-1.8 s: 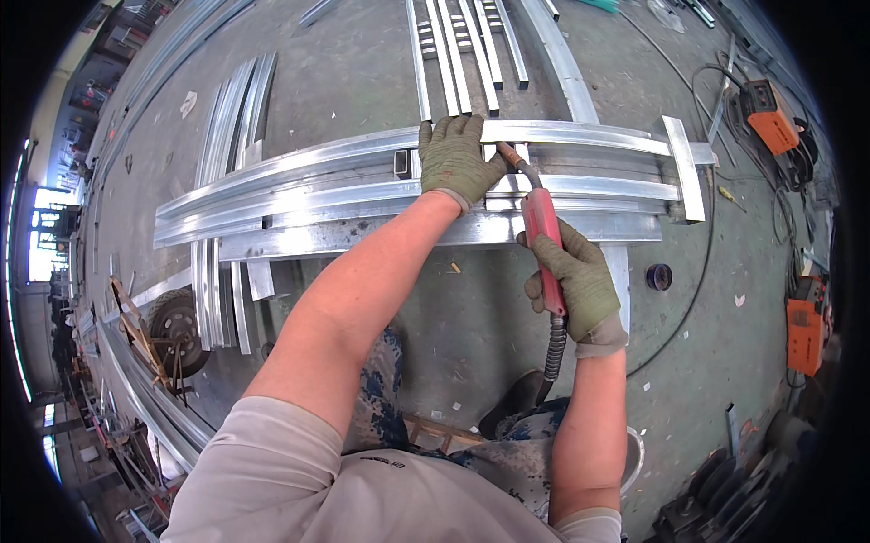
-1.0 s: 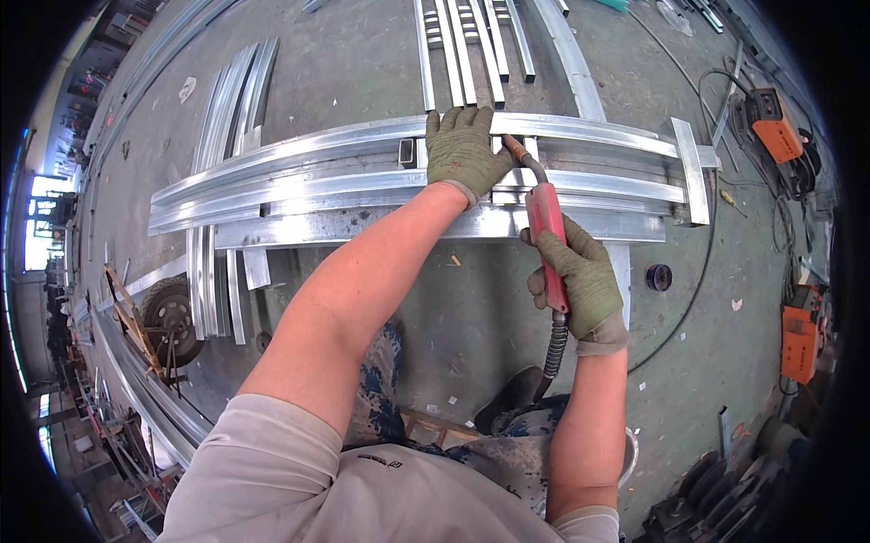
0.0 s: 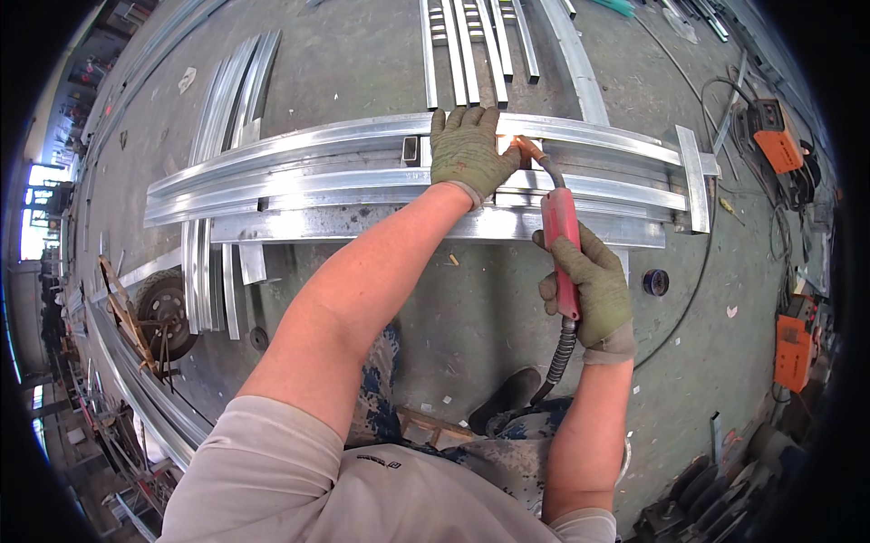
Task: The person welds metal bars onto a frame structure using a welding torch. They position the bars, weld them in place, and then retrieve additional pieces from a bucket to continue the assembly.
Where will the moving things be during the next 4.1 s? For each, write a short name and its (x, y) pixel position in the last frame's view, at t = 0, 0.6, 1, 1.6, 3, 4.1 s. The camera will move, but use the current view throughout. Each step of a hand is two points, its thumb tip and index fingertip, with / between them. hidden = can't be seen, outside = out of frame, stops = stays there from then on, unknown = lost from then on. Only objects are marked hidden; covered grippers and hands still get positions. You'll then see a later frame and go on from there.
red-handled welding torch: (561, 231) (553, 229) (554, 230) (566, 232) (516, 223) (522, 223)
left hand: (516, 149)/(492, 108) (518, 150)/(492, 107) (518, 149)/(493, 106) (516, 150)/(488, 103) (477, 152)/(453, 107) (481, 152)/(454, 108)
right hand: (557, 237)/(551, 223) (552, 238)/(547, 222) (553, 239)/(548, 223) (563, 241)/(558, 222) (514, 230)/(510, 219) (520, 230)/(516, 217)

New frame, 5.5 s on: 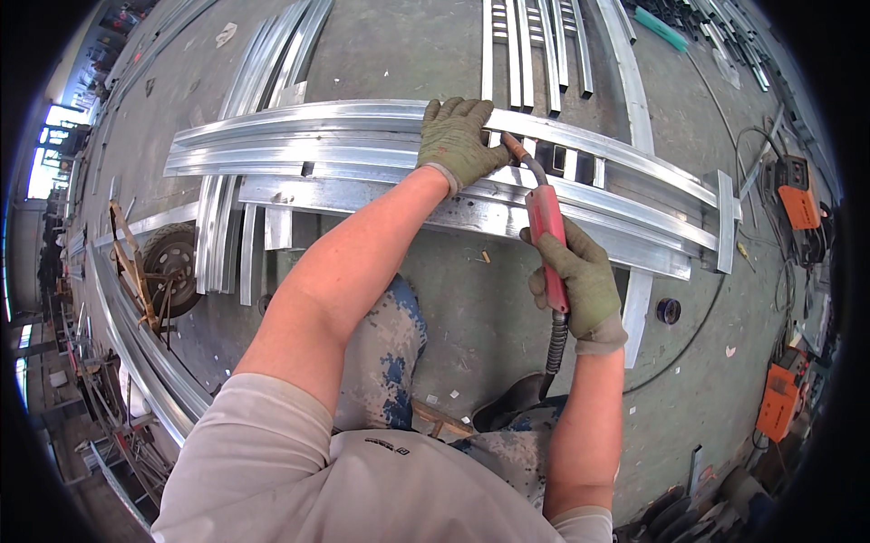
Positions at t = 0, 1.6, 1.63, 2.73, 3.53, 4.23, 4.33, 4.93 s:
red-handled welding torch: (546, 227) (545, 227) (545, 228) (626, 332) (651, 279) (647, 192) (648, 200) (808, 303)
small wooden stool: (439, 421) (439, 421) (439, 421) (429, 438) (450, 434) (460, 416) (461, 413) (469, 397)
left hand: (509, 151)/(487, 103) (508, 150)/(488, 105) (507, 151)/(488, 105) (464, 420)/(458, 412) (462, 438)/(459, 432) (490, 409)/(487, 401) (490, 406)/(486, 396) (488, 234)/(479, 203)
right hand: (543, 234)/(540, 221) (539, 236)/(537, 219) (539, 236)/(537, 219) (604, 344)/(613, 312) (635, 298)/(646, 263) (636, 200)/(636, 179) (636, 206)/(636, 184) (802, 293)/(801, 271)

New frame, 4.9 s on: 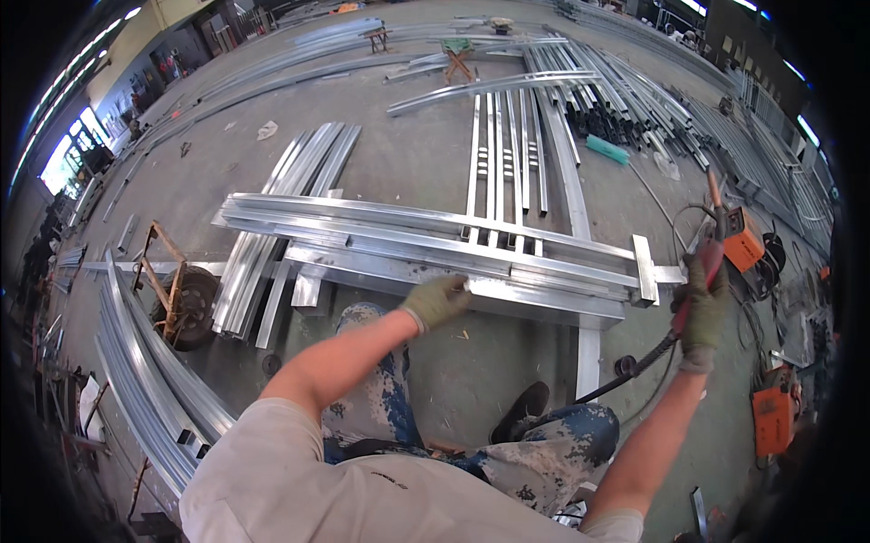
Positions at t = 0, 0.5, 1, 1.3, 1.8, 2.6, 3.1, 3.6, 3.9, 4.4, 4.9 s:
red-handled welding torch: (707, 266) (632, 209) (561, 229) (565, 234) (568, 222) (561, 230) (536, 233) stops
left hand: (468, 294)/(462, 278) (444, 225)/(436, 221) (449, 228)/(439, 216) (446, 230)/(436, 219) stops
right hand: (694, 260)/(694, 253) (621, 211)/(620, 212) (559, 243)/(558, 241) (564, 244)/(562, 246) (566, 234)/(565, 238) (556, 242)/(557, 241) (538, 244)/(536, 244) stops

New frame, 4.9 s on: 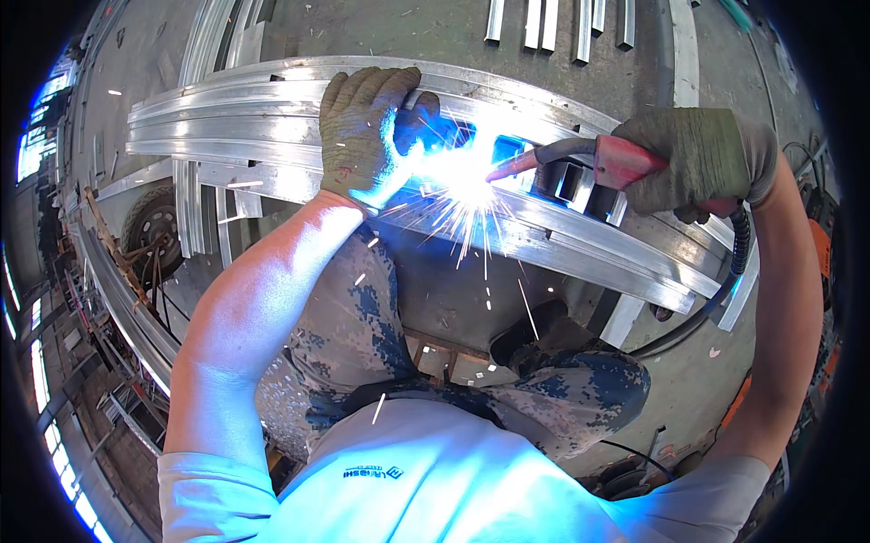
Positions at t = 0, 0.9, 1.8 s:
red-handled welding torch: (627, 163) (668, 175) (664, 186)
right hand: (632, 208)/(623, 169) (672, 223)/(662, 184) (669, 234)/(660, 180)

